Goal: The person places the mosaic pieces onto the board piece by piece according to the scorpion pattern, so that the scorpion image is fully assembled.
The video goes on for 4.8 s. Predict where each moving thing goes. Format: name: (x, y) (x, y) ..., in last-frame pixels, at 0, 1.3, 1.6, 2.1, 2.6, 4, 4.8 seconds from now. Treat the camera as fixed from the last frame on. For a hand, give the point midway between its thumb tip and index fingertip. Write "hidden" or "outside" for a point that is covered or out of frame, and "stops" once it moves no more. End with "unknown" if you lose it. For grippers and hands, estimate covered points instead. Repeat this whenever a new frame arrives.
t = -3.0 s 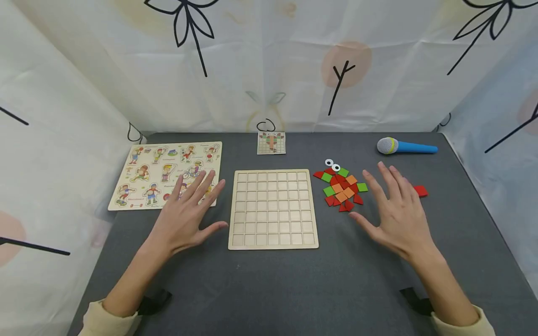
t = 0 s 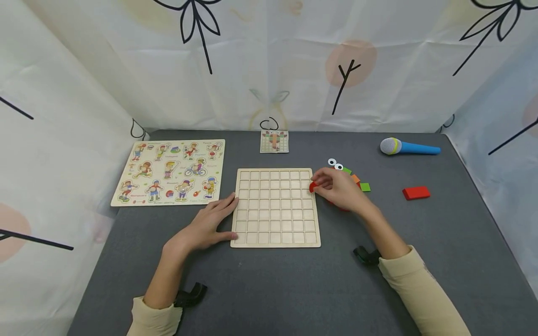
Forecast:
green square tile: (347, 171) (347, 171) (347, 171) (347, 171) (347, 171) (323, 172) (295, 184)
right hand: (312, 186) (302, 183) (305, 183) (326, 174) (346, 170) (323, 174) (293, 185)

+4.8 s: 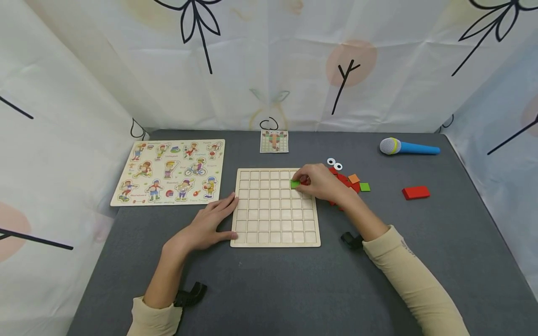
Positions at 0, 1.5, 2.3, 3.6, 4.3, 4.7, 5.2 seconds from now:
red quarter-circle tile: hidden (321, 173) (304, 172) (295, 174) stops
right hand: (293, 185) (321, 175) (304, 175) (296, 174) (328, 160) stops

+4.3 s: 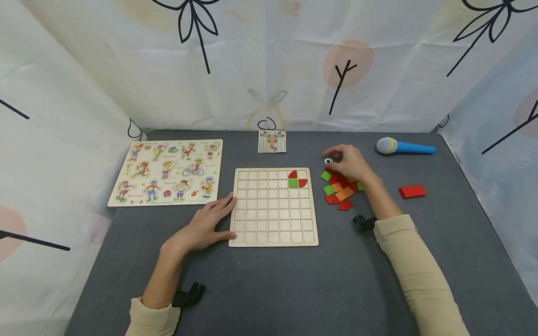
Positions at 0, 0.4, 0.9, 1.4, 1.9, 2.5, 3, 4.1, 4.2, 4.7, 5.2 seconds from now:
round white eye tile: (328, 161) (329, 161) (327, 161) (311, 163) (288, 171) (282, 174) stops
right hand: (325, 160) (327, 161) (324, 161) (308, 165) (285, 174) (278, 176) (283, 174) (333, 172) stops

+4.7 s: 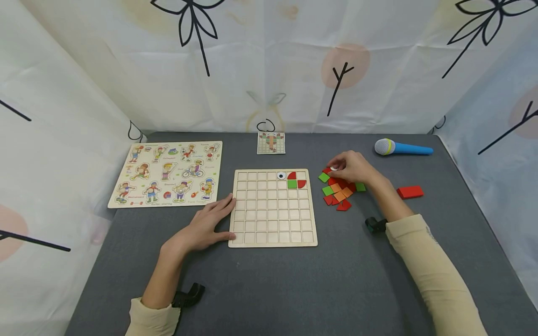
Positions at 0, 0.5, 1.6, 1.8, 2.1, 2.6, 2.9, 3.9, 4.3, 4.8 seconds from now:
red quarter-circle tile: (327, 170) (328, 168) (291, 178) (287, 179) (284, 181) (281, 184) stops
right hand: (328, 171) (329, 170) (292, 180) (287, 180) (282, 179) (278, 181) (279, 182) (310, 175) (332, 174) (348, 178)

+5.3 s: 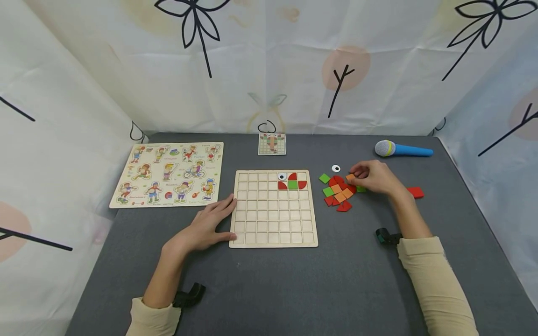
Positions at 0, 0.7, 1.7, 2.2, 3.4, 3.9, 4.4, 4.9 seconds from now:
orange square tile: (351, 177) (342, 174) (281, 184) (273, 185) stops
right hand: (350, 178) (341, 175) (280, 185) (270, 186) (304, 180) (332, 177) (337, 179) (337, 178)

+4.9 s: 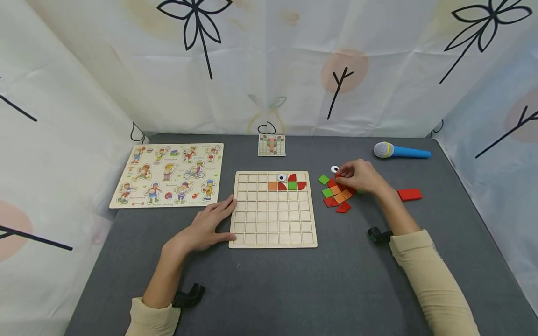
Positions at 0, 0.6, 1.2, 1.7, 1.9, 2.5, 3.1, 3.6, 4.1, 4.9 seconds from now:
red quarter-circle tile: (339, 177) (340, 177) (340, 178) (341, 180) (341, 180) (339, 178) (296, 183) (267, 186) stops
right hand: (337, 179) (337, 178) (338, 179) (339, 181) (340, 182) (337, 180) (294, 187) (264, 188) (259, 188) (274, 188)

